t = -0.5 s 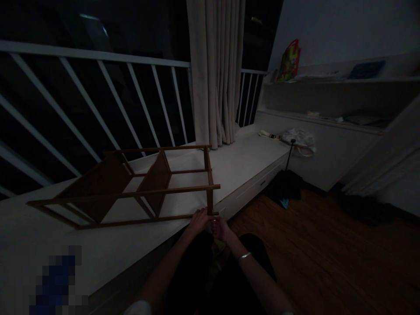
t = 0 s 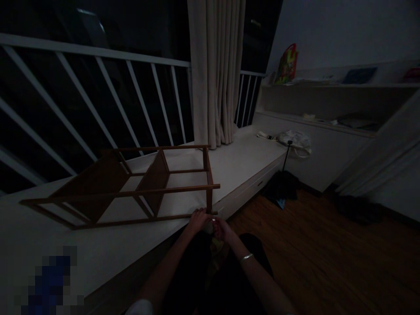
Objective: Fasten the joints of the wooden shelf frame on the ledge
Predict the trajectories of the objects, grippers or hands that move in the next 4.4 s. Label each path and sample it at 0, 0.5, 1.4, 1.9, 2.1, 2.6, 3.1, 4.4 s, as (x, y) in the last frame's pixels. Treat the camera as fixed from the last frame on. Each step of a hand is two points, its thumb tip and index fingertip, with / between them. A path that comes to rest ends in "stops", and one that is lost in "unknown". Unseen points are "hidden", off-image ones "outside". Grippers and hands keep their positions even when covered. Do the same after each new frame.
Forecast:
wooden shelf frame: (144, 187) (144, 187) (145, 187) (146, 187) (148, 186) (153, 185) (152, 185) (150, 187)
left hand: (210, 220)/(212, 219) (212, 220)/(213, 218) (204, 214)/(206, 215) (207, 214)/(209, 210) unknown

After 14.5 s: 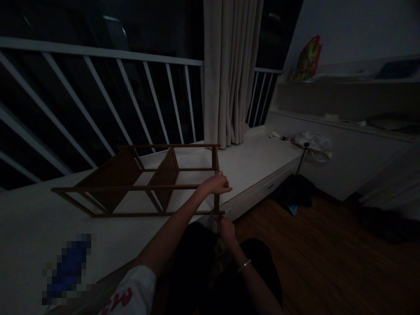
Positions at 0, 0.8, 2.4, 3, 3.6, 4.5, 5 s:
wooden shelf frame: (157, 184) (156, 183) (154, 185) (154, 184) (156, 182) (157, 180) (164, 178)
small metal hex key: (219, 220) (219, 218) hidden (221, 219) (221, 216) (222, 209) (224, 209)
left hand: (231, 190)/(224, 191) (230, 190)/(223, 191) (231, 191)/(223, 191) (231, 191)/(223, 192) (231, 187)/(224, 186) (234, 187)/(227, 184) (241, 174)/(232, 179)

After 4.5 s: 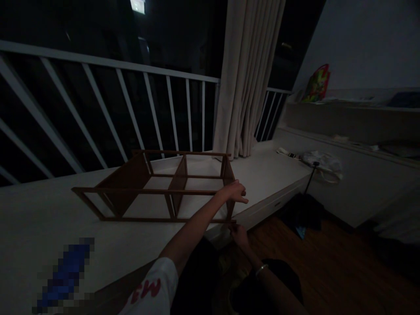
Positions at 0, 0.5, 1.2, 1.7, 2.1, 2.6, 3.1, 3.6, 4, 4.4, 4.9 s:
left hand: (248, 204)/(240, 199) (258, 191)/(247, 195) (251, 187)/(247, 193) (250, 188)/(246, 194) (250, 188)/(246, 194) (249, 188)/(246, 193) (249, 188)/(245, 193) (249, 188)/(246, 193) (249, 189)/(245, 194) (249, 189)/(246, 194) (255, 194)/(244, 196)
right hand: (231, 227)/(230, 229) (233, 225)/(231, 227) (235, 226)/(231, 228) (233, 225)/(233, 225) (232, 225)/(232, 225) (231, 227)/(229, 227) (232, 225)/(235, 228) (235, 219)/(232, 230) (234, 223)/(235, 231) (234, 226)/(238, 231) (236, 229)/(235, 226)

